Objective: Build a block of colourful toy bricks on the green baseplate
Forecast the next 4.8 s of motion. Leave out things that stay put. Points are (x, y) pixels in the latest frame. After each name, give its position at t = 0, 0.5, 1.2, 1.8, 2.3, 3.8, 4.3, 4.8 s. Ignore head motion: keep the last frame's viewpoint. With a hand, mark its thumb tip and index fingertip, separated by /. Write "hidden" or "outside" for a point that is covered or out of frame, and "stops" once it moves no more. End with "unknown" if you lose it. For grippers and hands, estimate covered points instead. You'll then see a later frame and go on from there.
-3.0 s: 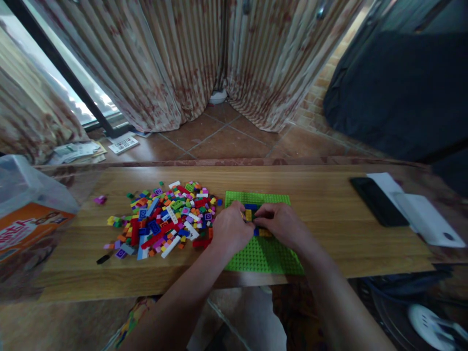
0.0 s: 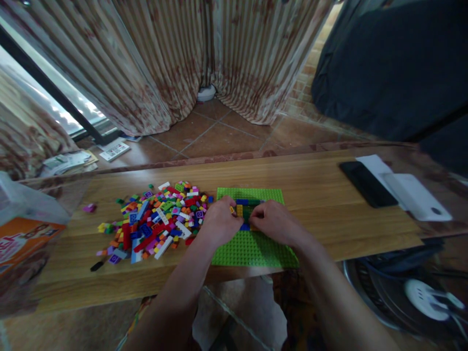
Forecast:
yellow brick: (232, 210) (232, 211) (238, 202) (247, 201) (248, 202) (254, 208) stops
left hand: (237, 219)/(236, 209) (237, 218)/(236, 208) (242, 205)/(241, 189) (249, 203)/(247, 197) (243, 196)/(245, 207) (242, 202)/(241, 201) (248, 205)/(248, 205) (247, 205)/(248, 208)
right hand: (253, 219)/(250, 226) (252, 218)/(250, 225) (253, 200)/(246, 195) (245, 205)/(241, 200) (251, 206)/(247, 201) (264, 205)/(264, 208) stops

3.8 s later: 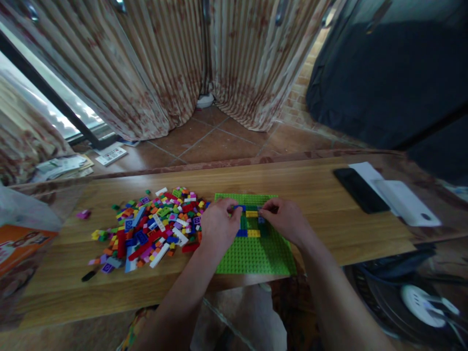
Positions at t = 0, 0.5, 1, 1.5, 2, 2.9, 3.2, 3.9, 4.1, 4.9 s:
left hand: (239, 208)/(239, 207) (245, 211)/(245, 211) (245, 211)/(245, 214) (245, 211)/(245, 214) (244, 211)/(246, 214) (242, 214)/(246, 215) (243, 215)/(247, 216) (172, 188)/(180, 189) (162, 191)/(170, 193) (165, 195)/(171, 198)
right hand: (261, 211)/(261, 213) (261, 210)/(261, 214) (260, 211)/(260, 214) (260, 212)/(260, 214) (260, 212)/(260, 214) (260, 215)/(258, 214) (258, 216)/(258, 215) (253, 209)/(249, 208) (223, 225)/(217, 222) (202, 240)/(194, 237)

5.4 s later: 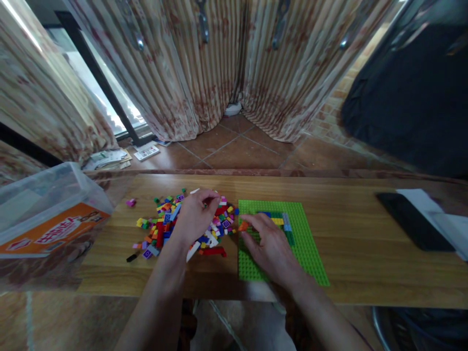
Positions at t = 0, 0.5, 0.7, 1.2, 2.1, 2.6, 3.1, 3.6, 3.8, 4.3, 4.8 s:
orange brick: (243, 227) (240, 229) (232, 231) hidden hidden hidden hidden hidden hidden hidden hidden
left hand: (218, 199)/(222, 202) (187, 189)/(192, 190) (187, 205)/(191, 202) (200, 222)/(208, 213) (264, 222)/(270, 217) (267, 223)/(271, 219) (267, 222)/(271, 218) (262, 222)/(271, 218) (259, 220)/(268, 214) (259, 220)/(265, 215) (258, 221)/(265, 218)
right hand: (245, 231)/(238, 218) (239, 232)/(237, 228) (230, 235)/(227, 230) (221, 237)/(220, 231) (291, 205)/(285, 204) (291, 207)/(283, 207) (283, 211)/(276, 212) (273, 221)/(268, 214) (271, 223)/(266, 216) (269, 220)/(265, 220) (271, 219)/(266, 220)

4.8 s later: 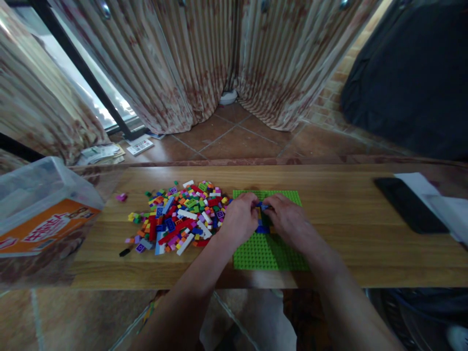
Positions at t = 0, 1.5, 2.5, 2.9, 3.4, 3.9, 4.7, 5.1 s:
left hand: (253, 211)/(260, 208) (255, 210)/(265, 213) (256, 208)/(259, 209) (257, 208)/(258, 209) (256, 208)/(259, 209) (255, 208)/(259, 208) (219, 184)/(223, 182) (176, 175)/(177, 173)
right hand: (266, 209)/(262, 210) (275, 211)/(262, 213) (269, 206)/(267, 204) (267, 206)/(266, 204) (268, 206)/(266, 204) (270, 204)/(267, 203) (277, 197)/(272, 199) (226, 218)/(225, 221)

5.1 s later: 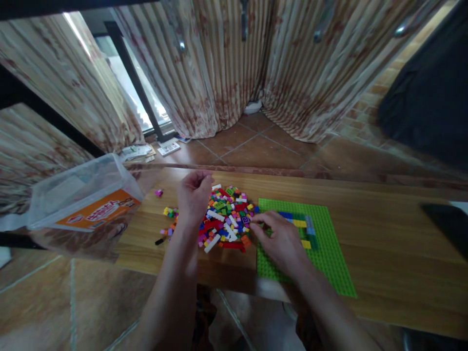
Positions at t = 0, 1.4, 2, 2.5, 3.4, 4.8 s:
left hand: (213, 178)/(213, 175) (204, 184)/(207, 184) (213, 186)/(215, 186) (205, 193)/(210, 192) (162, 208)/(163, 214) unknown
right hand: (254, 223)/(251, 225) (232, 215)/(227, 211) (236, 222)/(232, 219) (247, 215)/(242, 213) (246, 216)/(242, 216) (207, 225)/(206, 222)

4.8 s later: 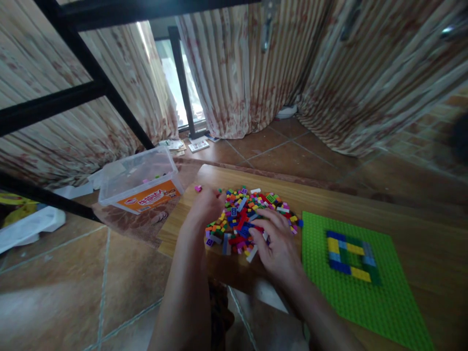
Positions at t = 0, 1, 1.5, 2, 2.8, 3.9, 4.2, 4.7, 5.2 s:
red brick: hidden (278, 210) (269, 204) (255, 192) (271, 196) (269, 201) (265, 197) (258, 192) (260, 194)
dark blue brick: hidden (280, 220) (293, 213) (336, 216) (361, 252) (354, 252) stops
right hand: (253, 229)/(250, 225) (285, 221)/(280, 216) (298, 214)/(292, 210) (336, 220)/(332, 212) (362, 254)/(353, 247) (364, 256)/(349, 250) (363, 257)/(348, 250) (361, 259)/(346, 248) (358, 257)/(344, 249)

